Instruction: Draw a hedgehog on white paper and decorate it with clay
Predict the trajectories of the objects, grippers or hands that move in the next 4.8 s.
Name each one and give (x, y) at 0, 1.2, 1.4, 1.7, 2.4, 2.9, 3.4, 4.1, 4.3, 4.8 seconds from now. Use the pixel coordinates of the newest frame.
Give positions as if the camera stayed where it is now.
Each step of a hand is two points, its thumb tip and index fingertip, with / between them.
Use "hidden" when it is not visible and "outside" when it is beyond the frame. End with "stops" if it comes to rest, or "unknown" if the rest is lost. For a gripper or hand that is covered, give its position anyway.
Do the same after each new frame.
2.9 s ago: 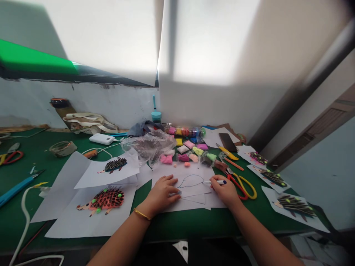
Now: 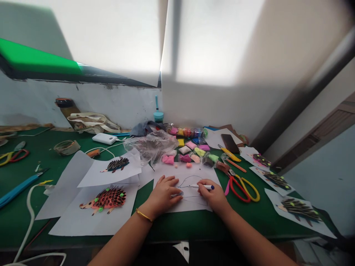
white marker pen with blue end: (202, 186) (214, 175) (213, 176) (219, 180) (217, 180) (218, 179) (219, 177) (218, 179) (217, 180) (220, 178)
right hand: (199, 184)/(197, 186) (210, 173)/(208, 172) (210, 174)/(209, 173) (215, 176)/(215, 180) stops

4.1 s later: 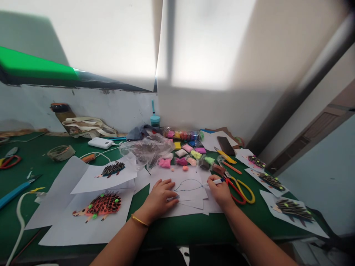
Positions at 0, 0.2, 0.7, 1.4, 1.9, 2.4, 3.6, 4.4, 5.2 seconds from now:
white marker pen with blue end: (214, 183) (213, 183) (216, 182) (214, 183) (215, 181) (214, 179) (193, 186) (195, 188) (198, 187)
right hand: (210, 180)/(209, 184) (209, 180)/(209, 185) (211, 179)/(211, 183) (209, 180)/(208, 185) (211, 178)/(210, 181) (209, 178)/(207, 177) (191, 186)/(189, 186) (192, 187)/(190, 187) (195, 185)/(194, 187)

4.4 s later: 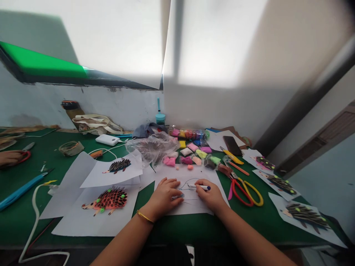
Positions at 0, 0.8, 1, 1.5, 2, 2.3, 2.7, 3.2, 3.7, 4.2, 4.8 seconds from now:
white marker pen with blue end: (200, 187) (203, 186) (202, 185) (205, 183) stops
right hand: (197, 185)/(195, 186) (201, 184)/(199, 186) (200, 182)/(198, 182) (203, 179)/(200, 180) stops

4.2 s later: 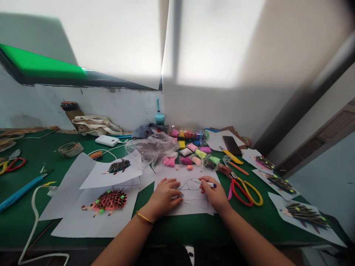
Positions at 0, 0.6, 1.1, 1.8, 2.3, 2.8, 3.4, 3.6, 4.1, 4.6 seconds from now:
white marker pen with blue end: (205, 183) (205, 182) (206, 183) (198, 187) (197, 187) (197, 187) (197, 187) (198, 186) (198, 189) (193, 190)
right hand: (202, 180)/(199, 180) (202, 180)/(199, 180) (202, 179)/(200, 180) (195, 185)/(192, 186) (194, 185)/(192, 186) (194, 186)/(192, 186) (194, 186)/(191, 187) (195, 184)/(193, 185) (194, 187)/(191, 187) (191, 190)/(188, 187)

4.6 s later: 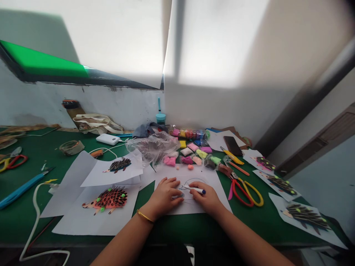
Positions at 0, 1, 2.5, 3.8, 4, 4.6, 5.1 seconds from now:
white marker pen with blue end: (194, 189) (220, 177) (207, 188) (207, 191) stops
right hand: (192, 190)/(188, 187) (213, 174)/(212, 175) (203, 184)/(203, 189) (202, 188)/(199, 190) stops

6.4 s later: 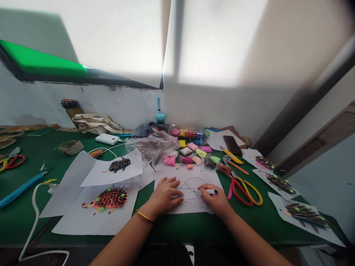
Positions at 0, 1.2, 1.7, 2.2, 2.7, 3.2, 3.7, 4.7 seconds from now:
white marker pen with blue end: (206, 191) (207, 192) (207, 192) (208, 191) (207, 191) (207, 192) (215, 189) (212, 190)
right hand: (202, 189)/(198, 190) (202, 189)/(199, 192) (203, 190)/(199, 192) (203, 188)/(200, 189) (203, 188)/(199, 190) (203, 190)/(199, 192) (210, 185)/(206, 188) (208, 187)/(205, 190)

